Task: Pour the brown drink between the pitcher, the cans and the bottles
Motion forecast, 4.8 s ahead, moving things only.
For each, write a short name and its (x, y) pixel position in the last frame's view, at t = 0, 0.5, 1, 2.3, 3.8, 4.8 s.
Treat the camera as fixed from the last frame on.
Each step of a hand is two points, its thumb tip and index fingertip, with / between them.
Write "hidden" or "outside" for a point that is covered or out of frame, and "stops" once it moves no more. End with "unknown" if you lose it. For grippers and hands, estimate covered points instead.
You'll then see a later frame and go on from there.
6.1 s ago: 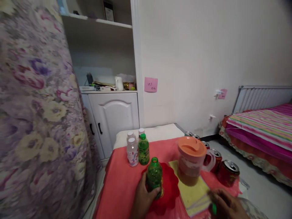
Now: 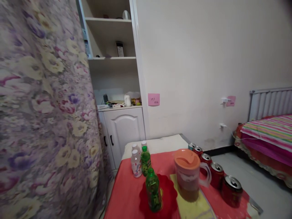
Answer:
green bottle cap: hidden hidden (159, 173) (149, 171) (151, 173) (151, 173)

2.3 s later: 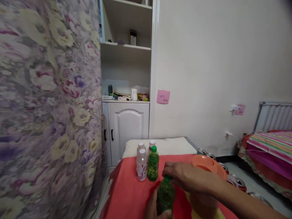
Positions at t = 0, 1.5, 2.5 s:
right hand: (171, 180)/(166, 183) (167, 190)/(165, 174) (168, 187)/(165, 181)

